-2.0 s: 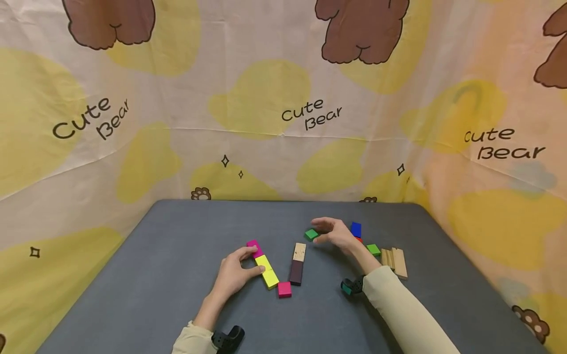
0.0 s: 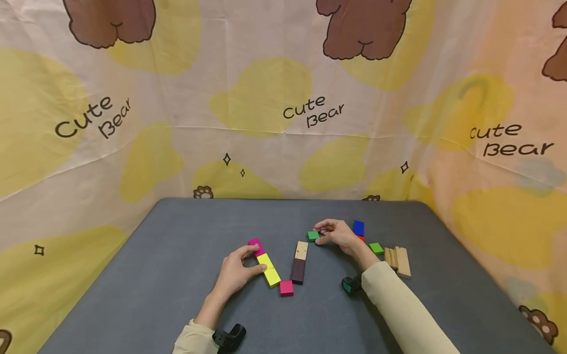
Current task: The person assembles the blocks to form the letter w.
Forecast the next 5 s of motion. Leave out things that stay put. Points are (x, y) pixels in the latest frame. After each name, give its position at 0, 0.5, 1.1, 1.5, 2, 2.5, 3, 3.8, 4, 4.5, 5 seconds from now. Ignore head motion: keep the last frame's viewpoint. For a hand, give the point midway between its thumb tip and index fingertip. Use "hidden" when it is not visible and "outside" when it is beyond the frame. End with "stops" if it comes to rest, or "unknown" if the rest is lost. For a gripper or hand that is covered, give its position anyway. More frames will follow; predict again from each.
red rectangular block: (362, 239) (362, 239) (362, 239) (362, 239) (362, 239) (362, 239) (362, 239) (362, 239) (362, 239) (362, 239) (349, 237)
right hand: (312, 236) (311, 237) (310, 239) (309, 237) (309, 237) (310, 237) (310, 237) (323, 224) (338, 220) (355, 234) (355, 239)

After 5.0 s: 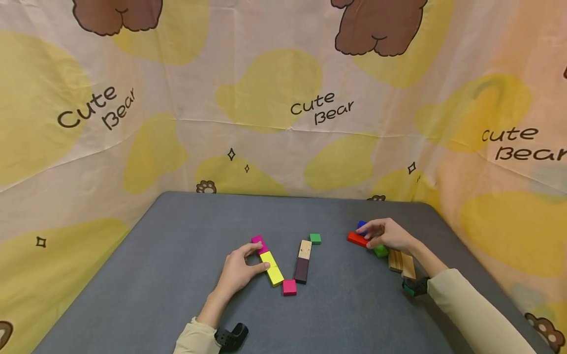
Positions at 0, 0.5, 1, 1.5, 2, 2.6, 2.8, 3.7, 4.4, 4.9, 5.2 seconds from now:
red rectangular block: (358, 239) (358, 241) (354, 243) (353, 244) (353, 245) (345, 244) (339, 246) (327, 251) stops
right hand: (361, 240) (361, 240) (355, 241) (353, 244) (353, 244) (345, 244) (340, 247) (328, 251) stops

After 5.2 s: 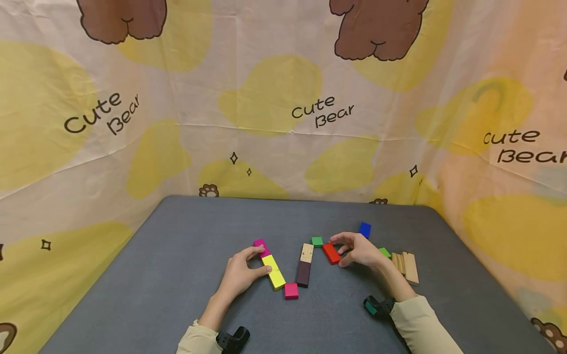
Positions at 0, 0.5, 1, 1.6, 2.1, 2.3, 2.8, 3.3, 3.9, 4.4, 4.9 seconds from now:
right hand: (332, 253) (332, 253) (332, 254) (333, 253) (335, 251) (336, 250) (341, 244) (353, 234) (367, 231) (366, 225) (364, 230)

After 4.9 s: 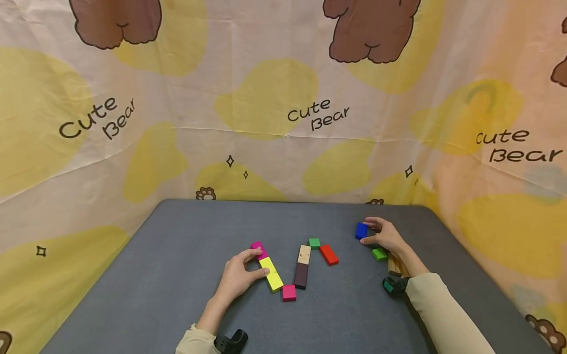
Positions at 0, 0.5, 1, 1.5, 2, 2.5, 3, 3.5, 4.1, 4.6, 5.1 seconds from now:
blue rectangular block: (361, 231) (362, 231) (362, 231) (362, 232) (364, 234) (361, 236) (357, 238) (355, 246) (357, 260) (356, 268) (355, 273)
right hand: (361, 230) (361, 230) (361, 230) (361, 232) (362, 231) (359, 235) (355, 237) (354, 245) (356, 259) (355, 266) (354, 270)

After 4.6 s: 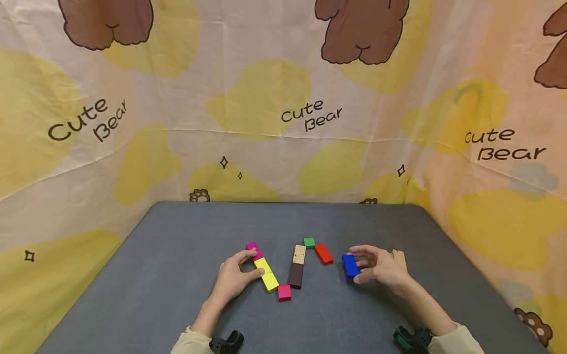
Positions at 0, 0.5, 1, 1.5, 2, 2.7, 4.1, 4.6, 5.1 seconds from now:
blue rectangular block: (350, 266) (349, 271) (349, 276) (347, 278) (344, 279) (340, 274) stops
right hand: (349, 265) (348, 268) (347, 274) (345, 275) (343, 276) (338, 273) (338, 270) stops

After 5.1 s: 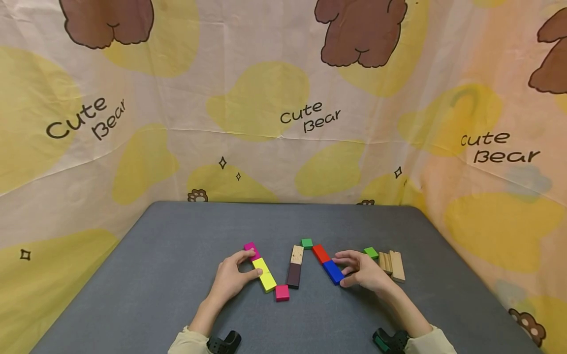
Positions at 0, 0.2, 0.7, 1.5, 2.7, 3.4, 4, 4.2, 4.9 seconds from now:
light green square block: (371, 254) (371, 254) (371, 254) (371, 254) (370, 254) (369, 256) (368, 256) (363, 258) (352, 269)
right hand: (334, 270) (334, 270) (336, 270) (372, 256) (368, 253) (367, 255) (365, 254) (362, 258) (350, 267)

